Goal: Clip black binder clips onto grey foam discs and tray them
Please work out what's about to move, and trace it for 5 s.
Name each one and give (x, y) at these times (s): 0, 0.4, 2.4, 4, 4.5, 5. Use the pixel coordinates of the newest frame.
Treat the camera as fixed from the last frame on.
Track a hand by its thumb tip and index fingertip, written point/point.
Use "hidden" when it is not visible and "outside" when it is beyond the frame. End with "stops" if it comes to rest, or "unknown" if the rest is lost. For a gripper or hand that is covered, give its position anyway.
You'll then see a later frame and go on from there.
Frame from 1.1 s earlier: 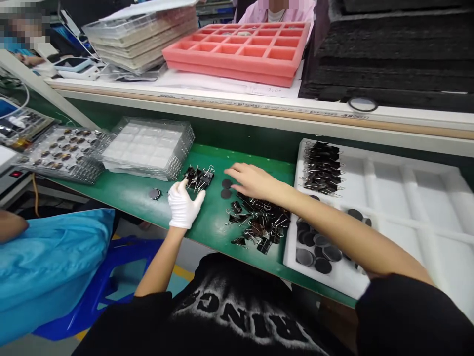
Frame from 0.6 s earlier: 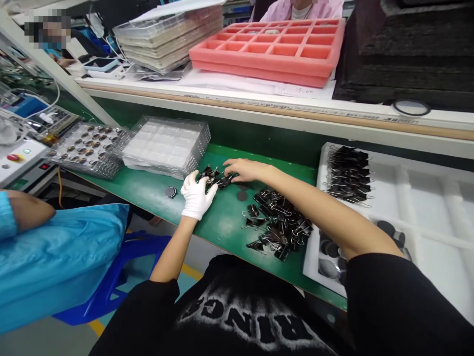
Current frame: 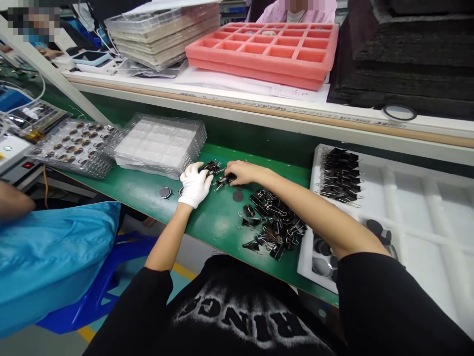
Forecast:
bunch of black binder clips on discs: (210, 168) (210, 170) (432, 160) (409, 163) (417, 163) (443, 161)
bunch of black binder clips on discs: (226, 180) (222, 179) (445, 208) (420, 215) (411, 215) (417, 214)
left hand: (211, 177)/(208, 174) (214, 180)/(211, 176) (440, 165)/(418, 161) (390, 166)/(380, 158) (396, 164)/(385, 156) (407, 219)/(401, 208)
right hand: (229, 186)/(225, 179) (225, 183)/(223, 181) (440, 218)/(433, 214) (416, 217)/(411, 213) (406, 219)/(410, 211) (411, 219)/(418, 211)

